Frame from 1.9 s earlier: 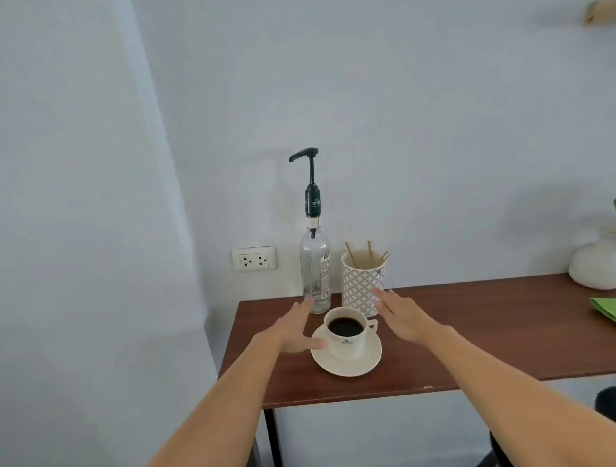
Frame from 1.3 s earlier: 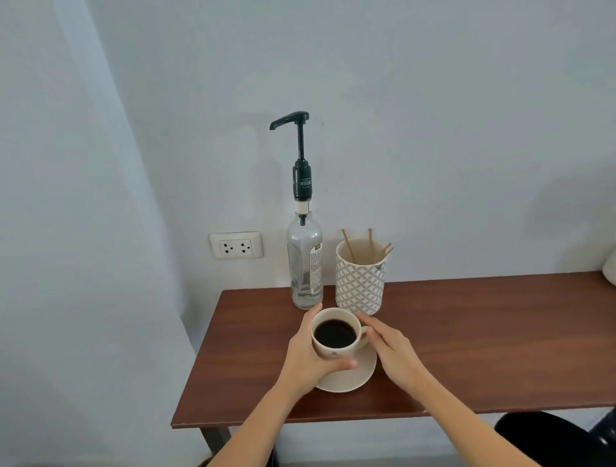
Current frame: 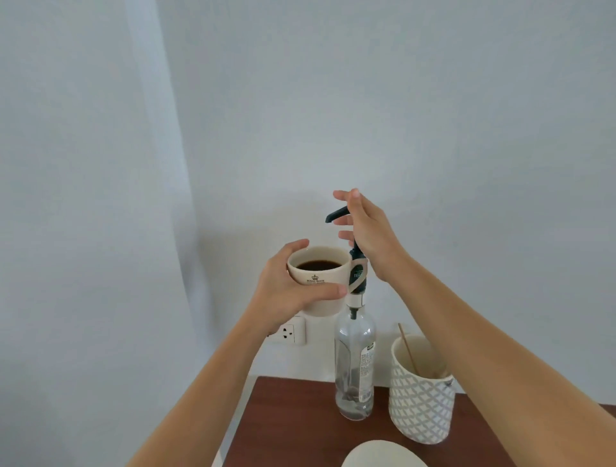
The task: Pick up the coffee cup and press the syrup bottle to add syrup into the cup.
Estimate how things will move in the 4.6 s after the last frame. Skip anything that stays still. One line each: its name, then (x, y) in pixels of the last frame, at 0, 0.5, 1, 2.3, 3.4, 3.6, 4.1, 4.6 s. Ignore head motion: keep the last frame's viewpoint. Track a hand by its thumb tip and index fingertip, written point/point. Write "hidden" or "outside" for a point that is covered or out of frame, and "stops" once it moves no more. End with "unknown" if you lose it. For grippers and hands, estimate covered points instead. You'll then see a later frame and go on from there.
white coffee cup: (321, 278) (317, 264) (322, 263) stops
left hand: (344, 293)/(311, 241) (340, 274)/(309, 228) (345, 274)/(315, 228) stops
right hand: (355, 188)/(332, 193) (348, 201)/(337, 196) (351, 207)/(344, 216) (352, 208)/(346, 218) stops

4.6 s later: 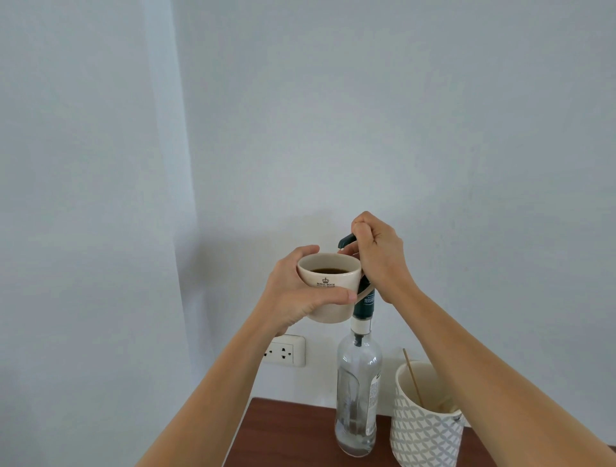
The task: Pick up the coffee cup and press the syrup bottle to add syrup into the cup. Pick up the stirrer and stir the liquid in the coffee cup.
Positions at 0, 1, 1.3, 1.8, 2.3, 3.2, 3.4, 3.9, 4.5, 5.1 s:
white coffee cup: (329, 286) (329, 289) (329, 290) (328, 291) (327, 304) outside outside outside outside outside
wooden stirrer: hidden hidden hidden hidden hidden (459, 398) (459, 398) (459, 398) (449, 386) outside
left hand: (356, 300)/(324, 248) (355, 303)/(324, 253) (354, 304)/(323, 253) (355, 305)/(322, 255) (355, 323)/(320, 265) outside/(381, 450) outside/(383, 460) outside outside outside
right hand: (360, 229)/(353, 241) (362, 232)/(356, 246) (362, 232)/(356, 246) (361, 232)/(354, 247) (395, 247)/(392, 243) outside outside (472, 444)/(476, 437) (458, 363)/(459, 372) outside

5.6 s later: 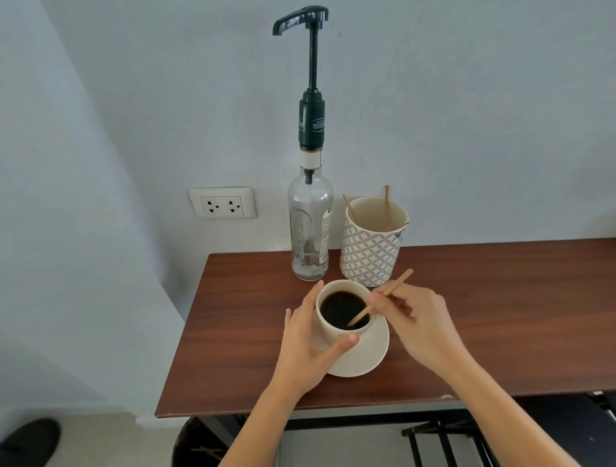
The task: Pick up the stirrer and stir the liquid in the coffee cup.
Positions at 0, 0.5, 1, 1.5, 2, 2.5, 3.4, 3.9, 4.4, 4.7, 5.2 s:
wooden stirrer: (380, 298) (372, 296) (390, 290) (383, 300) (370, 288) (381, 278) (390, 292) (371, 295) (371, 281) (365, 291) (380, 276)
right hand: (373, 296)/(366, 304) (365, 296)/(360, 298) (381, 290)/(376, 291) (374, 298)/(371, 307) (362, 288)/(359, 295) (376, 275)/(372, 281) (380, 292)/(375, 299) (362, 295)/(359, 304) (365, 280)/(361, 285) (359, 288)/(358, 297) (371, 274)/(368, 282)

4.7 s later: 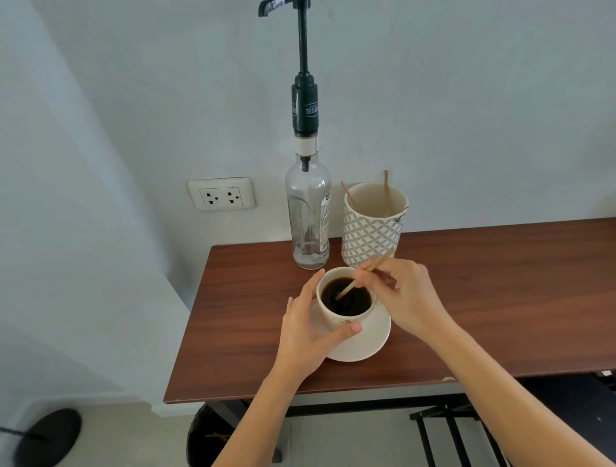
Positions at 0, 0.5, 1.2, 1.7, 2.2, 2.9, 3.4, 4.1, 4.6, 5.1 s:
wooden stirrer: (364, 276) (379, 261) (372, 265) (388, 266) (373, 280) (383, 277) (369, 272) (369, 276) (372, 272) (392, 269)
right hand: (358, 274)/(357, 282) (370, 260)/(367, 268) (364, 264)/(360, 272) (379, 262)/(378, 274) (363, 279)/(362, 287) (375, 273)/(372, 282) (362, 269)/(359, 279) (363, 274)/(358, 282) (365, 270)/(362, 276) (388, 263)/(383, 266)

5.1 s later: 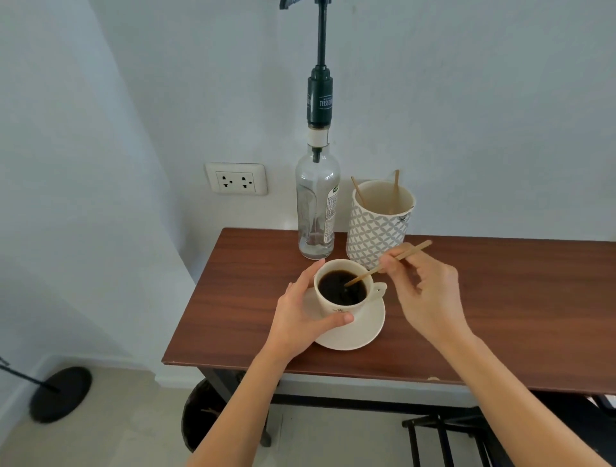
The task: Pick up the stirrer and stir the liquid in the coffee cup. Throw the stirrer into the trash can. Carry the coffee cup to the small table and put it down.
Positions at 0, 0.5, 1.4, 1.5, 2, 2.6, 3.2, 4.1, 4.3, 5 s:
white coffee cup: (344, 289) (344, 289) (344, 289) (344, 289) (344, 289) (344, 289) (344, 289) (347, 338) (349, 348) (331, 388)
white saucer: (346, 317) (346, 317) (346, 317) (346, 317) (346, 317) (346, 317) (346, 317) (347, 354) (348, 364) (328, 398)
wooden stirrer: (388, 264) (414, 249) (130, 324) (130, 330) hidden hidden hidden hidden hidden hidden
left hand: (357, 313)/(329, 260) (355, 316)/(328, 260) (110, 268)/(109, 247) (115, 266)/(112, 243) (115, 266)/(113, 243) (192, 267)/(196, 237) (312, 314)/(308, 288) (312, 355)/(316, 320) (310, 364)/(314, 327) (297, 429)/(278, 377)
right hand: (385, 257)/(380, 260) (417, 240)/(407, 250) (130, 318)/(132, 323) (131, 322)/(135, 329) (138, 326)/(153, 321) (243, 270)/(249, 263) (368, 327)/(372, 311) (362, 377)/(385, 338) (362, 391)/(380, 349) (352, 432)/(368, 366)

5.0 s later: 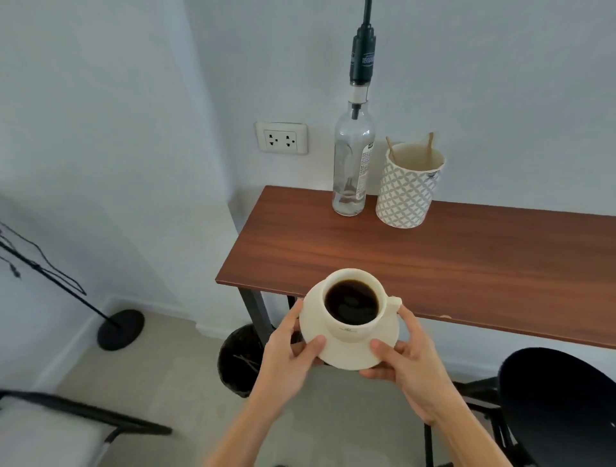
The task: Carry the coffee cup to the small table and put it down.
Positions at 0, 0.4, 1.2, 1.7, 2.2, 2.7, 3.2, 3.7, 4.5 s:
white coffee cup: (353, 304) (263, 341) hidden hidden hidden hidden outside outside outside
white saucer: (349, 326) (272, 359) outside hidden hidden hidden outside outside outside
left hand: (322, 338)/(309, 299) (242, 391)/(219, 350) unknown
right hand: (368, 345)/(387, 299) (291, 377)/(297, 318) outside unknown

